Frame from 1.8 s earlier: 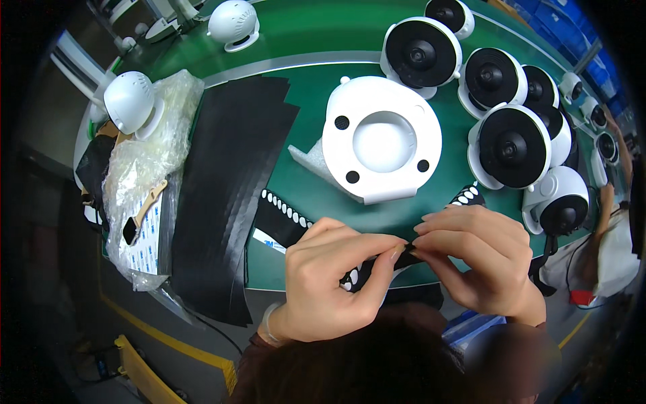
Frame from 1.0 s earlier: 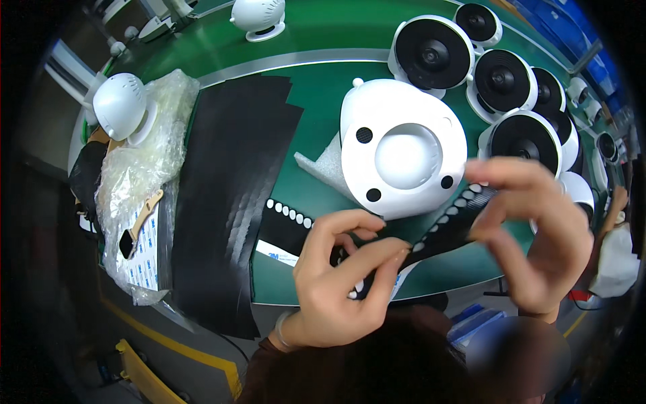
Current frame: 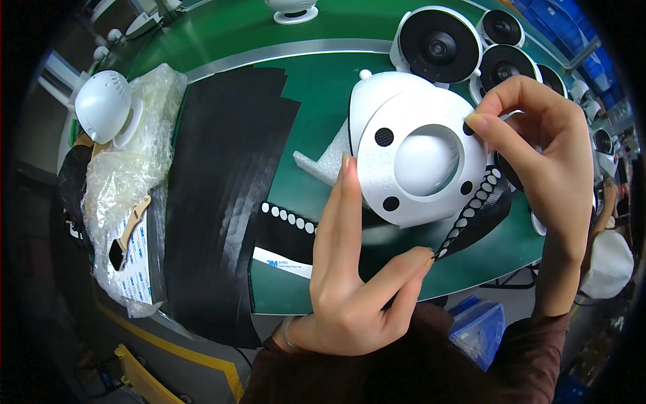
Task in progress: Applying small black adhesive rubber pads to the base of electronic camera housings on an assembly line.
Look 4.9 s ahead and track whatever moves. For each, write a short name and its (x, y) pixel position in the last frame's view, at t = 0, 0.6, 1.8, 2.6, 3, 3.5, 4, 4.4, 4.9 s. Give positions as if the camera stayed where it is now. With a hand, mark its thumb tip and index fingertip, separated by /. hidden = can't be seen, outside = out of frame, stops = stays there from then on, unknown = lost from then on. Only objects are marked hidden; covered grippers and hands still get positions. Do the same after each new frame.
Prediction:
white camera housing: (416, 147) (420, 165) outside outside stops
white camera housing: (292, 8) (292, 8) (292, 8) outside outside (421, 121) (410, 156) stops
black adhesive pad sheet: (464, 224) (441, 251) (382, 284) (410, 260) (410, 261) (411, 266) (407, 273) (442, 303) (432, 313)
left hand: (405, 266)/(421, 254) (394, 277)/(397, 266) (352, 277)/(359, 269) (360, 273)/(365, 267) (364, 268)/(371, 260) (379, 265)/(384, 258) (389, 263)/(392, 255) (420, 303)/(426, 295) (419, 300)/(427, 298)
right hand: (474, 122)/(482, 117) (415, 181)/(384, 149) (294, 47)/(291, 46) (385, 17)/outside outside (403, 88)/(396, 64) (462, 92)/(442, 79) (456, 298)/(462, 281) (451, 294)/(456, 286)

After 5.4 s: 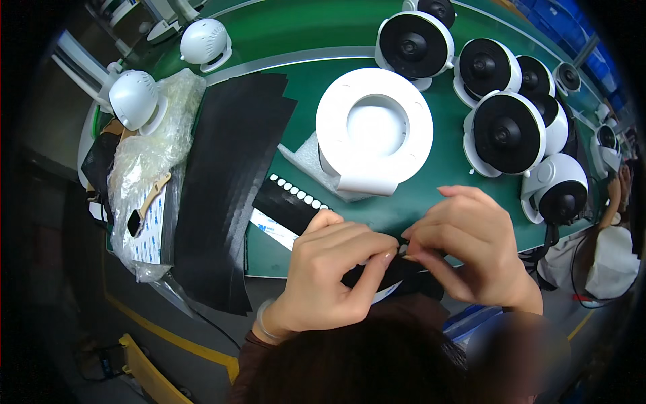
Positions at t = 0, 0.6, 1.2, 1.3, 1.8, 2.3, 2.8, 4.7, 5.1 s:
black adhesive pad sheet: (392, 271) (408, 228) (413, 230) (409, 229) (399, 267) (400, 280) (401, 272) (387, 257) (389, 256)
small black rubber pad: (404, 242) (417, 169) (418, 169) (412, 167) (417, 164) stops
small black rubber pad: hidden hidden hidden hidden hidden (405, 256) (408, 243) (424, 113) (424, 113)
left hand: (382, 253)/(388, 250) (378, 252)/(384, 238) (382, 255)/(390, 242) (380, 253)/(387, 240) (365, 272)/(379, 256) (385, 260)/(392, 257) (386, 249)/(393, 247) (357, 245)/(363, 237) (368, 246)/(371, 237)
right hand: (418, 254)/(420, 246) (424, 167)/(426, 162) (422, 170)/(428, 162) (421, 168)/(428, 141) (423, 264)/(420, 241) (423, 264)/(419, 251) (426, 248)/(428, 241) (422, 243)/(417, 224) (424, 237)/(421, 220)

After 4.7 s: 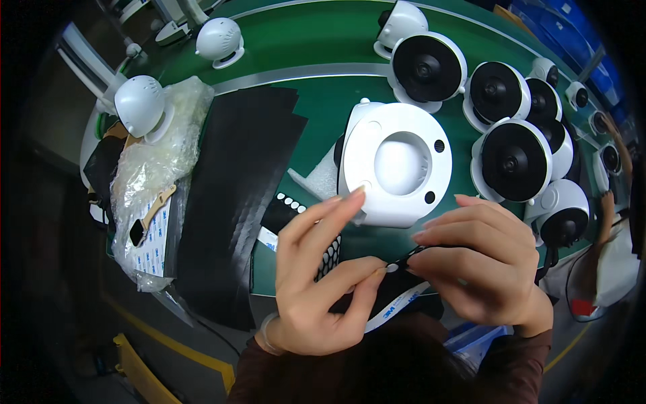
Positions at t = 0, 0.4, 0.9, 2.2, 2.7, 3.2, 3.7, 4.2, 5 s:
black adhesive pad sheet: (394, 285) (396, 284) (398, 289) (398, 294) (400, 268) (402, 263) (404, 263) (404, 266) (395, 293)
small black rubber pad: hidden (409, 261) (409, 264) (410, 262) (378, 191) (373, 191) (379, 193) (377, 194) (353, 186)
left hand: (365, 272)/(371, 265) (375, 274)/(379, 266) (376, 277)/(381, 270) (375, 273)/(378, 270) (373, 259)/(370, 255) (377, 260)/(374, 255) (378, 260)/(372, 257) (377, 259)/(371, 256) (365, 277)/(371, 267)
right hand: (428, 272)/(425, 256) (429, 266)/(429, 252) (430, 264)/(428, 261) (425, 266)/(429, 255) (392, 185)/(395, 181) (386, 189)/(390, 186) (389, 189)/(394, 191) (385, 191)/(390, 190) (435, 273)/(436, 257)

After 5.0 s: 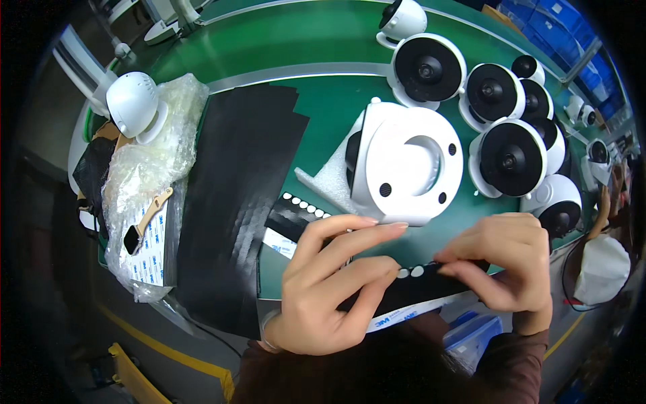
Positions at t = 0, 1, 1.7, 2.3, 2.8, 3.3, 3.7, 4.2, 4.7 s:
white camera housing: (406, 163) (406, 163) (406, 163) (404, 164) (403, 163) (403, 166) (402, 157) (276, 10) (328, 22)
black adhesive pad sheet: (412, 290) (441, 291) (448, 288) (414, 244) (419, 240) (414, 247) (396, 266) (376, 278) (357, 260)
small black rubber pad: hidden (445, 268) (454, 263) (402, 126) (405, 138) (399, 142) (399, 116) hidden hidden
left hand: (380, 276)/(387, 266) (420, 270)/(430, 268) (428, 268)/(436, 270) (397, 251)/(399, 241) (394, 252)/(400, 240) (391, 257)/(395, 245) (377, 269)/(373, 264) (351, 267)/(352, 262) (334, 250)/(336, 247)
right hand: (449, 267)/(450, 253) (459, 269)/(470, 257) (465, 271)/(475, 264) (423, 120)/(423, 122) (417, 128)/(420, 128) (409, 118)/(422, 100) (396, 141)/(385, 133) (292, 31)/(293, 35) (343, 53)/(329, 54)

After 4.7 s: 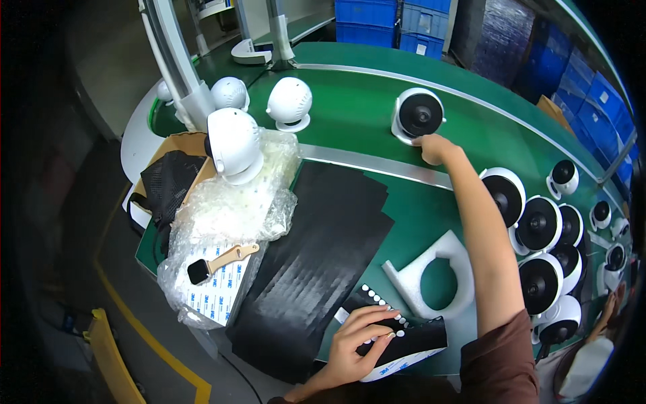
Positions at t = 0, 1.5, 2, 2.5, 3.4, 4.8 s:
white camera housing: (418, 115) (544, 219) stops
white camera housing: (289, 103) (452, 285) (434, 269) (446, 279) (448, 298) (448, 298)
black adhesive pad sheet: (404, 345) (428, 356) (426, 359) (429, 363) (447, 377) (424, 361)
small black rubber pad: hidden hidden hidden hidden (456, 360) (478, 360)
left hand: (389, 335)/(391, 332) (412, 340)/(414, 340) (416, 343)/(418, 342) (418, 351)/(419, 347) (443, 363)/(446, 365) (412, 353)/(417, 350)
right hand: (425, 152)/(412, 147) (465, 259)/(459, 246) (436, 245)/(439, 224) (463, 241)/(452, 221) (463, 360)/(472, 357) (472, 355)/(477, 351)

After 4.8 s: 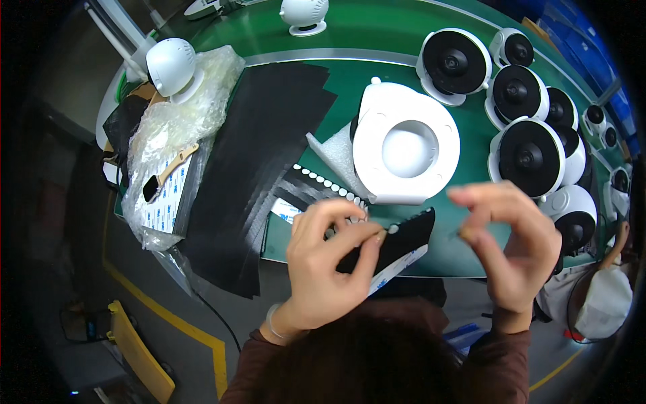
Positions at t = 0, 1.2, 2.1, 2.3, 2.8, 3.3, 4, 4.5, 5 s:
white camera housing: (406, 142) (390, 141) (398, 144) stops
black adhesive pad sheet: (389, 248) (392, 251) (404, 281) (407, 282) (391, 254) (403, 255) (402, 255) (403, 255) (395, 272)
small black rubber pad: (461, 235) (370, 187) stops
small black rubber pad: hidden hidden (416, 250) (418, 248) (455, 193) (436, 185) (437, 187) (438, 186) (430, 184)
left hand: (372, 239)/(374, 231) (377, 250)/(376, 240) (386, 254)/(393, 251) (388, 254)/(396, 250) (369, 247)/(379, 238) (382, 257)/(387, 245) (384, 258)/(386, 247) (383, 255)/(386, 243) (376, 255)/(390, 241)
right hand: (452, 228)/(456, 217) (397, 171)/(414, 132) (434, 258)/(436, 241) (435, 255)/(442, 238) (465, 201)/(466, 197) (445, 185)/(450, 179) (447, 187)/(451, 184) (444, 183)/(457, 176) (430, 256)/(431, 246)

